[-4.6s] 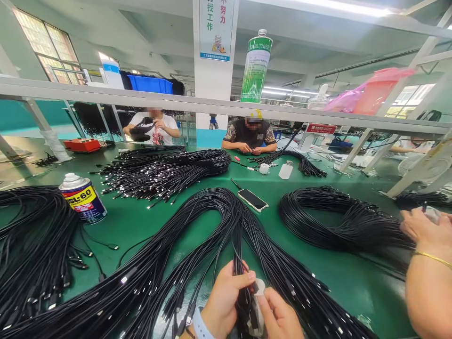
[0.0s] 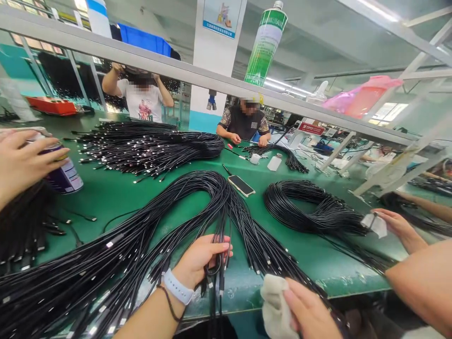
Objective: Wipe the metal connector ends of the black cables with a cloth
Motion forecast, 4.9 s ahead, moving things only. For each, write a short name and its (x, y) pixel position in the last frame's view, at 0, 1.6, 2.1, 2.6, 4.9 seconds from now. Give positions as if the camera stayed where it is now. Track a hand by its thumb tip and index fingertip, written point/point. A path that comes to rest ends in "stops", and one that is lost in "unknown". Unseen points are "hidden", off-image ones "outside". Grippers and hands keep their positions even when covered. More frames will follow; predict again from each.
white cloth: (275, 306) hidden hidden (236, 281) hidden
left hand: (232, 245)/(229, 240) (233, 256)/(230, 247) (230, 255)/(226, 246) (234, 247)/(229, 242) unknown

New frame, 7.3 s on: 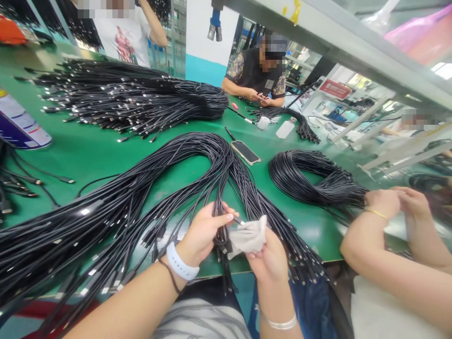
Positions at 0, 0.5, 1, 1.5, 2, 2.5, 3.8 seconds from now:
white cloth: (248, 237) (246, 239) (239, 231) (245, 232) (245, 240) (214, 190) (240, 263)
bunch of black cables: (218, 205) (219, 205) (219, 204) (213, 202) (218, 201) (212, 197) (223, 209)
left hand: (237, 215)/(229, 208) (237, 211)/(228, 208) (236, 212)/(227, 212) (221, 202)/(223, 200) (225, 207)/(227, 200) (219, 204)/(221, 200) (236, 224)/(235, 219)
right hand: (253, 225)/(249, 229) (250, 234)/(245, 244) (241, 222)/(238, 236) (250, 228)/(247, 244) (253, 230)/(244, 233) (224, 180)/(220, 194) (243, 251)/(235, 250)

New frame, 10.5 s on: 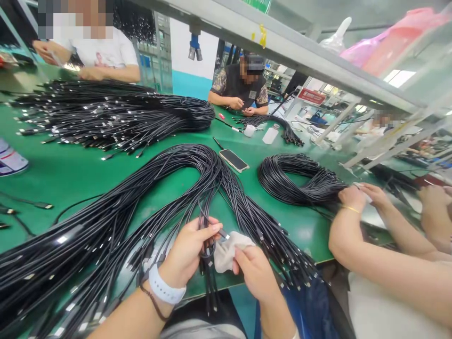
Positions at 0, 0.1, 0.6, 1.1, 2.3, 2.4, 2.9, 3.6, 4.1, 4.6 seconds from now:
white cloth: (229, 251) (227, 249) (236, 245) (237, 245) (224, 235) (226, 232) (262, 257) (239, 308) (248, 287) (245, 273)
bunch of black cables: (205, 219) (205, 219) (205, 218) (206, 219) (206, 221) (204, 220) (212, 223) (215, 217) stops
left hand: (221, 224)/(216, 222) (221, 225)/(217, 223) (222, 224)/(216, 223) (224, 226)/(218, 224) (211, 220)/(215, 218) (208, 219)/(213, 216) (221, 232)/(224, 218) (225, 223)/(226, 209) (226, 224)/(228, 210) (224, 228)/(226, 213)
right hand: (233, 244)/(237, 274) (228, 242)/(231, 267) (241, 236)/(240, 253) (244, 236)/(240, 247) (224, 229)/(222, 233) (223, 230)/(221, 234) (275, 251)/(267, 241) (234, 310)/(225, 289) (250, 281)/(243, 266) (245, 257)/(234, 250)

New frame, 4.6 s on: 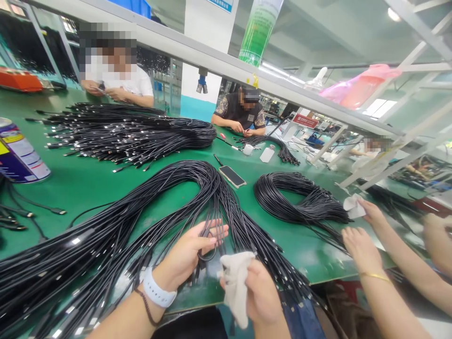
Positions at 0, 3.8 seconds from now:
right hand: (237, 266)/(227, 260) (90, 85)/(97, 118)

